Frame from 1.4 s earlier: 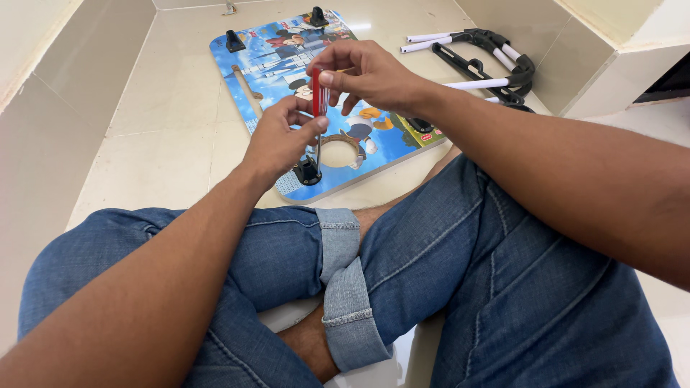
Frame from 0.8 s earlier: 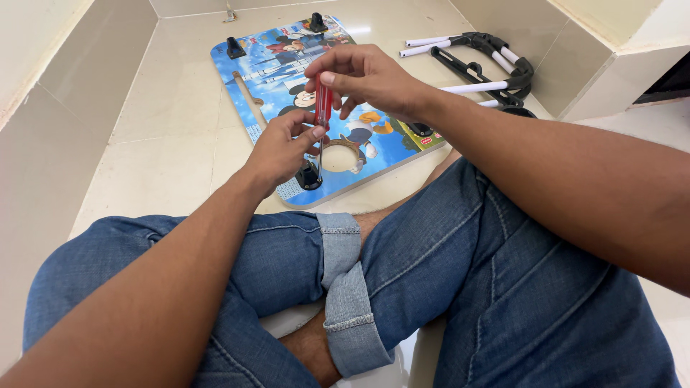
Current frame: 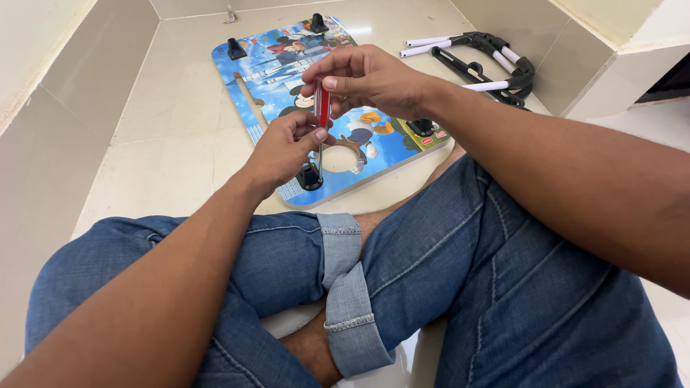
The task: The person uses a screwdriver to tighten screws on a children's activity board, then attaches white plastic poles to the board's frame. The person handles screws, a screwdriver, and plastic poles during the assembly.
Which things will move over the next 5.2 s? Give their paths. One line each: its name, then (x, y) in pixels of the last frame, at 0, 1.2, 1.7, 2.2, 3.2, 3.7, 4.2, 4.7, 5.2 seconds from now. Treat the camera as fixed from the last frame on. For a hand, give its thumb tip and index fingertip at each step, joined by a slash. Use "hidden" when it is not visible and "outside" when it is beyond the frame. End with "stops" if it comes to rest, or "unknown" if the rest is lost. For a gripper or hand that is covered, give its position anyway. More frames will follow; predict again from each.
left hand: (326, 130)/(330, 126) (340, 144)/(319, 131) (328, 138)/(326, 127) (338, 145)/(312, 134) (333, 141)/(313, 132) (336, 142)/(321, 129) (330, 143)/(315, 132) (342, 145)/(318, 132) (327, 140)/(331, 132)
right hand: (324, 86)/(309, 80) (317, 98)/(324, 88) (324, 79)/(308, 83) (310, 98)/(316, 93) (316, 93)/(307, 85) (311, 97)/(320, 88) (320, 91)/(299, 90) (323, 100)/(316, 93) (324, 95)/(311, 94)

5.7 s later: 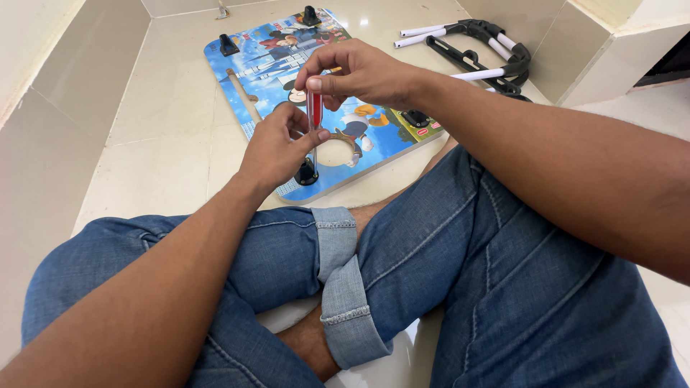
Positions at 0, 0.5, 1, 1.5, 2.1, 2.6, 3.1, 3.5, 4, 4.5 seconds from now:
red-handled screwdriver: (315, 123) (317, 120) (315, 124) (314, 121) (317, 123) (313, 123) (313, 127) (312, 125) (311, 122) (351, 41)
left hand: (328, 135)/(306, 128) (317, 129)/(321, 125) (330, 139)/(306, 126) (321, 133)/(318, 125) (323, 135)/(321, 128) (329, 137)/(304, 132) (325, 139)/(319, 135) (325, 136)/(306, 129) (319, 135)/(311, 126) (315, 169)/(305, 149)
right hand: (310, 86)/(304, 89) (311, 72)/(296, 81) (312, 87)/(301, 95) (316, 81)/(298, 85) (313, 85)/(308, 83) (313, 87)/(295, 85) (307, 100)/(309, 92) (305, 91)/(297, 86) (302, 88)/(298, 82) (354, 5)/(349, 13)

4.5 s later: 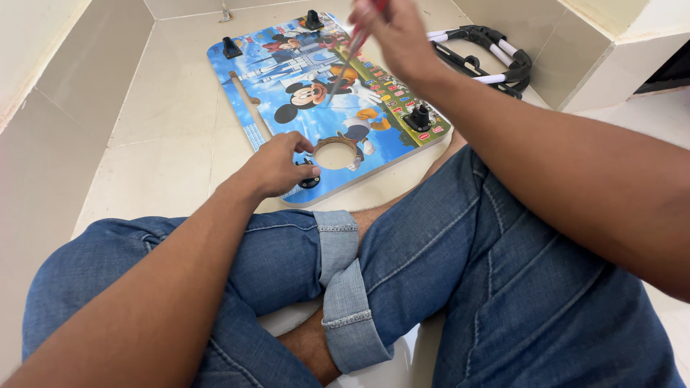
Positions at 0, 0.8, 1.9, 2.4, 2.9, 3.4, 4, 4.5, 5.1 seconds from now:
red-handled screwdriver: (355, 45) (427, 90) (384, 122) (379, 132) (442, 37) (452, 87) (464, 65) (482, 52) (433, 50)
Mickey Mouse activity board: (321, 102) (323, 102) (292, 110) stops
white and black U-shaped leg: (507, 47) (507, 47) (507, 47) (507, 47) (507, 47) (507, 46) (511, 39) (514, 53) outside
left hand: (317, 172)/(308, 151) (318, 168)/(310, 160) (271, 162)/(266, 160) (268, 122)/(271, 134) (262, 131)/(265, 132) (253, 131)/(244, 118) (252, 135)/(244, 120) (257, 135)/(250, 121) (221, 112)/(237, 120)
right hand: (359, 10)/(354, 18) (407, 103)/(422, 105) (362, 141)/(376, 137) (382, 162)/(372, 152) (429, 10)/(433, 13) (492, 62)/(482, 63) (491, 25)/(475, 40) (524, 43)/(495, 41) outside/(432, 13)

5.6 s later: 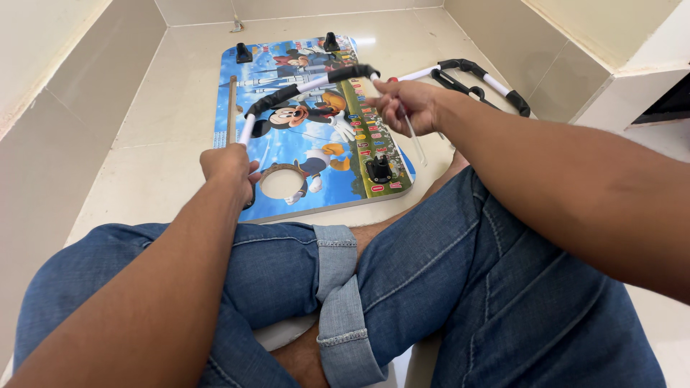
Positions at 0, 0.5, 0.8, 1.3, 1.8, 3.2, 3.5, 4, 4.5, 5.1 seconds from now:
red-handled screwdriver: (405, 116) (409, 135) (408, 138) (407, 146) (411, 147) (408, 149) stops
white and black U-shaped leg: (313, 84) (309, 98) (310, 100) (301, 100) (298, 104) (296, 100) (294, 102) (297, 99) stops
left hand: (239, 147)/(239, 154) (240, 158)/(231, 164) (239, 144)/(239, 147) (235, 159)/(236, 166) (241, 173)/(237, 178) (249, 170)/(240, 186) (250, 176)/(242, 187) (255, 178)/(240, 187) stops
right hand: (376, 82)/(370, 100) (375, 118)/(384, 132) (372, 131)/(387, 134) (369, 140)/(382, 144) (366, 151)/(381, 149) stops

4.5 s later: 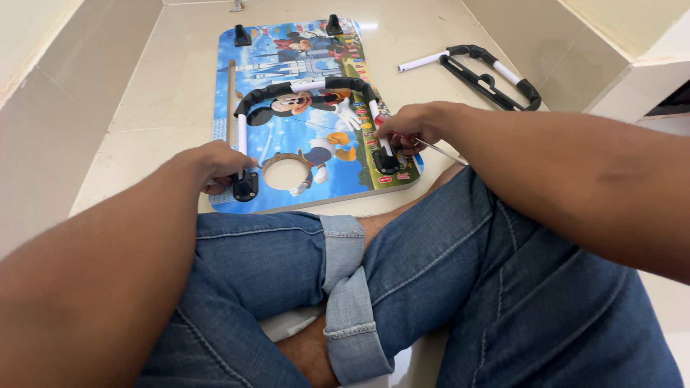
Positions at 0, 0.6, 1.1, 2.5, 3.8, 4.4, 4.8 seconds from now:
red-handled screwdriver: (413, 138) (412, 137) (411, 138) (412, 135) (382, 134) (388, 145) (389, 147)
Mickey Mouse activity board: (300, 109) (300, 109) (300, 109) (299, 101) (266, 95) (265, 92) (284, 96)
white and black U-shaped leg: (307, 84) (306, 81) (305, 87) (304, 79) (269, 75) (267, 68) (290, 68)
left hand: (256, 163)/(241, 173) (260, 166)/(244, 176) (247, 154)/(236, 172) (245, 167)/(220, 176) (307, 154)/(279, 129) (308, 164)/(303, 146) (319, 177)/(320, 154)
right hand: (376, 135)/(389, 141) (372, 137)/(389, 139) (371, 141)/(388, 140) (370, 126)/(381, 142) (348, 119)/(351, 131) (351, 154)/(358, 155) (352, 155)/(361, 158)

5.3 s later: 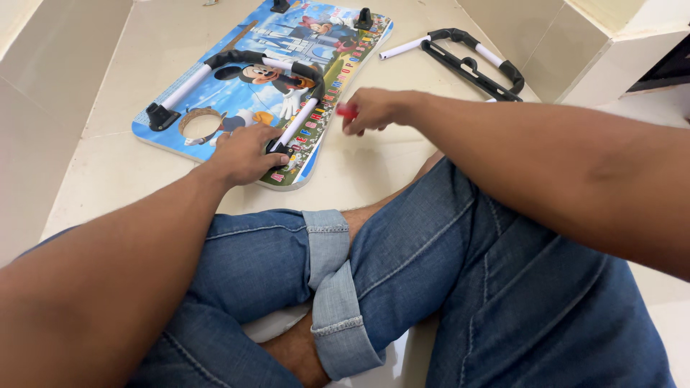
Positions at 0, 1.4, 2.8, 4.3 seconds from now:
red-handled screwdriver: (354, 112) (409, 40) (350, 152) (336, 126)
Mickey Mouse activity board: (270, 83) (264, 81) (274, 80) (276, 64)
white and black U-shaped leg: (277, 64) (271, 61) (280, 59) (276, 39)
left hand: (286, 161)/(280, 136) (273, 165)/(275, 143) (211, 118)/(195, 126) (227, 100)/(187, 94)
right hand: (350, 134)/(353, 131) (382, 34)/(384, 28) (327, 161)/(328, 163) (308, 103)/(307, 112)

